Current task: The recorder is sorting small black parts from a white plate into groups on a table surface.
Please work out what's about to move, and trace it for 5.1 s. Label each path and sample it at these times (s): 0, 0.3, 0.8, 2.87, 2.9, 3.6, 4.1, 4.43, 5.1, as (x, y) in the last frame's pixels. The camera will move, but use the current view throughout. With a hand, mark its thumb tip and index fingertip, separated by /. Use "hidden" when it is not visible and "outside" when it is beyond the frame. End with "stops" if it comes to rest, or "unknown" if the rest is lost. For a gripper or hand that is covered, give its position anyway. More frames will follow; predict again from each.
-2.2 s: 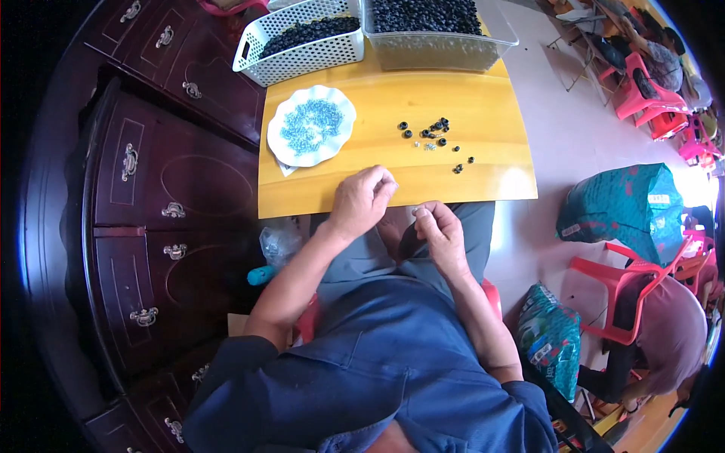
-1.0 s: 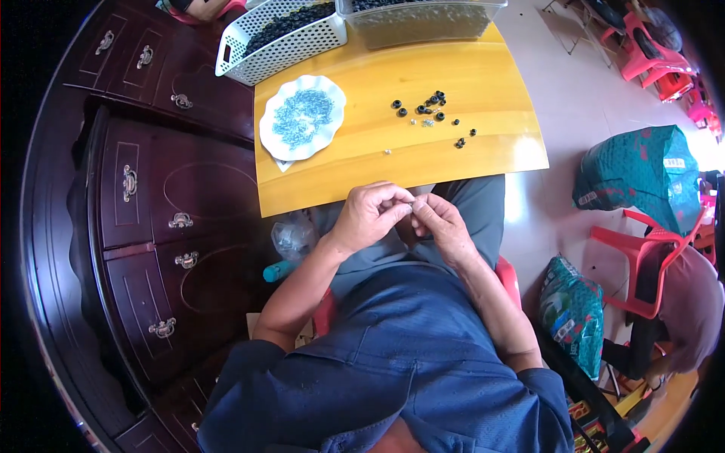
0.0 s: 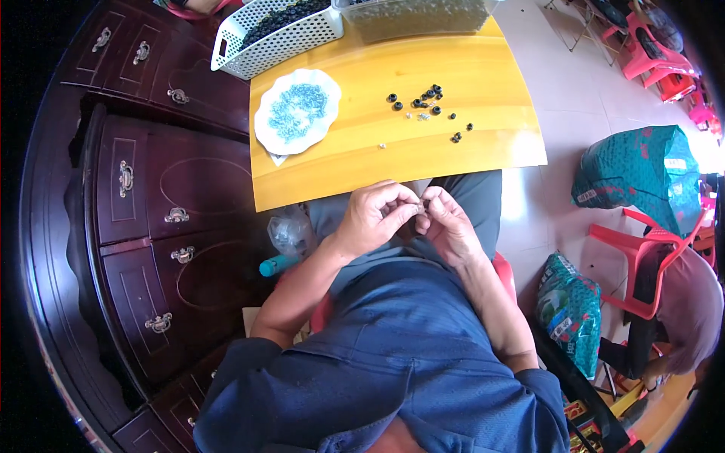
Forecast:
black plastic barrel: hidden (439, 201) (437, 202) (456, 192) (456, 192) (456, 192) (453, 195) (450, 197) (443, 214)
small black plunger: (454, 139) (454, 139) (454, 139) (447, 136) (446, 136) (438, 174) (450, 193) (449, 197) hidden
left hand: (413, 208)/(414, 204) (420, 210)/(421, 207) (425, 205)/(425, 199) (453, 144)/(449, 134) (452, 144)/(448, 135) (433, 177)/(433, 170) (444, 196)/(446, 189) (441, 200)/(442, 192) (439, 227)/(448, 213)
right hand: (437, 197)/(425, 201) (455, 192)/(434, 194) (449, 203)/(438, 194) (467, 197)/(460, 185) unknown

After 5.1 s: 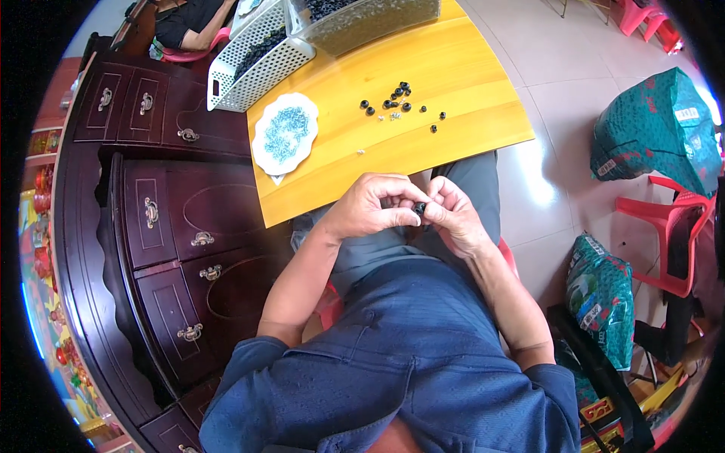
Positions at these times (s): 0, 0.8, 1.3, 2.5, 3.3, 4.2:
black plastic barrel: (370, 111) (370, 111) (370, 111) (370, 111) (385, 162) (425, 194)
left hand: (418, 222)/(426, 207) (425, 221)/(424, 210) (419, 219)/(420, 206) (359, 126)/(361, 117) (382, 166)/(383, 159) (383, 173)/(380, 156)

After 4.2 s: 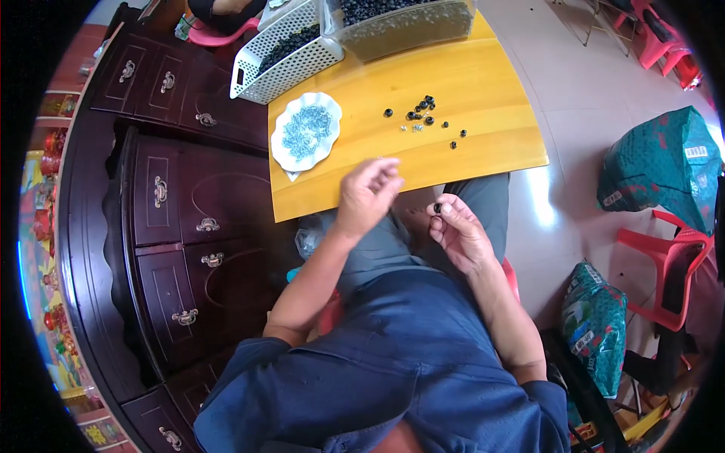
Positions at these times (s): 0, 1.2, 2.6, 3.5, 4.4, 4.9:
small black plunger: (453, 145) (453, 145) (453, 145) (441, 169) (438, 206) hidden
left hand: (399, 182)/(398, 165) (429, 208)/(432, 204) (432, 171)/(435, 158) (433, 173)/(434, 167) (432, 212)/(432, 204) (426, 230)/(436, 216)

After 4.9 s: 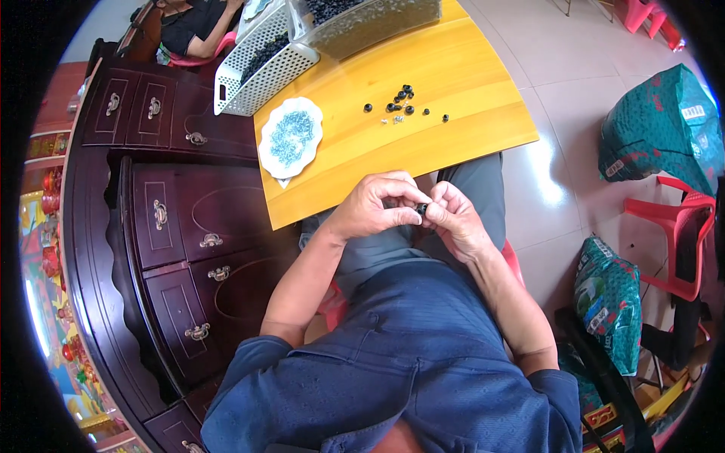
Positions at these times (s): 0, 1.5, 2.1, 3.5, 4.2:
black plastic barrel: (421, 208) (400, 216) (379, 224) hidden hidden
left hand: (417, 222)/(426, 207) (402, 230)/(403, 211) (384, 236)/(383, 219) (260, 77)/(258, 67) (286, 182)/(279, 179)
right hand: (432, 206)/(436, 203) (408, 211)/(394, 215) (384, 222)/(381, 229) (413, 209)/(409, 209) (445, 150)/(432, 157)

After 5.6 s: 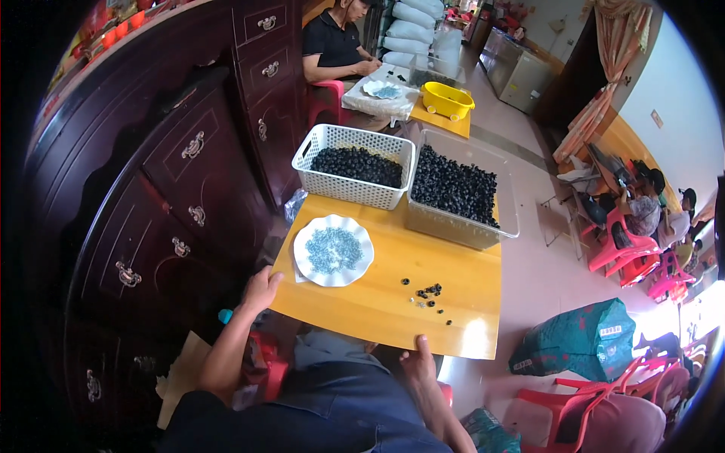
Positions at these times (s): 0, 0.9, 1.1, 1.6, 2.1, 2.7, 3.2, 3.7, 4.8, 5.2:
black plastic barrel: (431, 304) (431, 304) (431, 304) (431, 304) (431, 304) (431, 304) (434, 304) (428, 324) (439, 333) (488, 329)
small metal spring: (411, 299) (411, 299) (411, 299) (411, 302) (410, 306) (400, 321) (400, 325) (423, 322) hidden hidden
left hand: (280, 274)/(276, 272) (271, 258)/(271, 248) (330, 282)/(334, 271) (411, 302)/(415, 293) (409, 308)/(408, 305) (399, 322)/(397, 323) (398, 326)/(398, 325) (420, 323)/(423, 319) (426, 335)/(440, 322) (438, 315)/(445, 307)
right hand: (424, 336)/(415, 334) (422, 345)/(405, 346) (404, 359)/(392, 360) (392, 363)/(395, 362) (407, 341)/(403, 342) (444, 317)/(449, 310) (432, 309)/(437, 302) (431, 332)/(428, 323) (440, 337)/(435, 330) (487, 335)/(481, 322)

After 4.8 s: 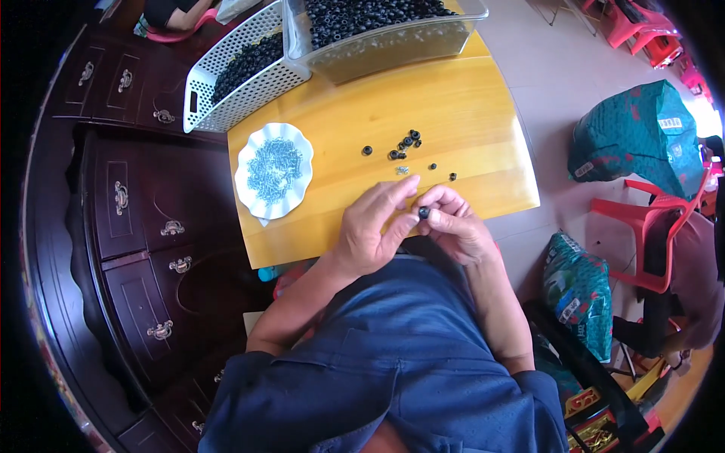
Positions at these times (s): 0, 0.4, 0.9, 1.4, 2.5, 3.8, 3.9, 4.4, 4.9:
black plastic barrel: (424, 212) (493, 178) (502, 197) (497, 270) (454, 268) (448, 264) (447, 264) (449, 271) (448, 271)
small black plunger: (432, 166) (432, 166) (421, 186) (446, 267) (449, 292) (444, 283) stops
left hand: (415, 216)/(422, 189) (431, 171)/(435, 156) (426, 188)/(426, 185) (444, 271)/(453, 262) (447, 293)/(449, 289) (438, 284)/(437, 281) (439, 285)/(438, 283) (442, 292)/(439, 288) (441, 291)/(437, 288)
right hand: (435, 210)/(428, 200) (507, 185)/(490, 164) (516, 200)/(501, 187) (512, 278)/(499, 258) (467, 274)/(456, 261) (456, 270)/(450, 257) (456, 270)/(450, 258) (459, 280)/(452, 268) (461, 278)/(452, 267)

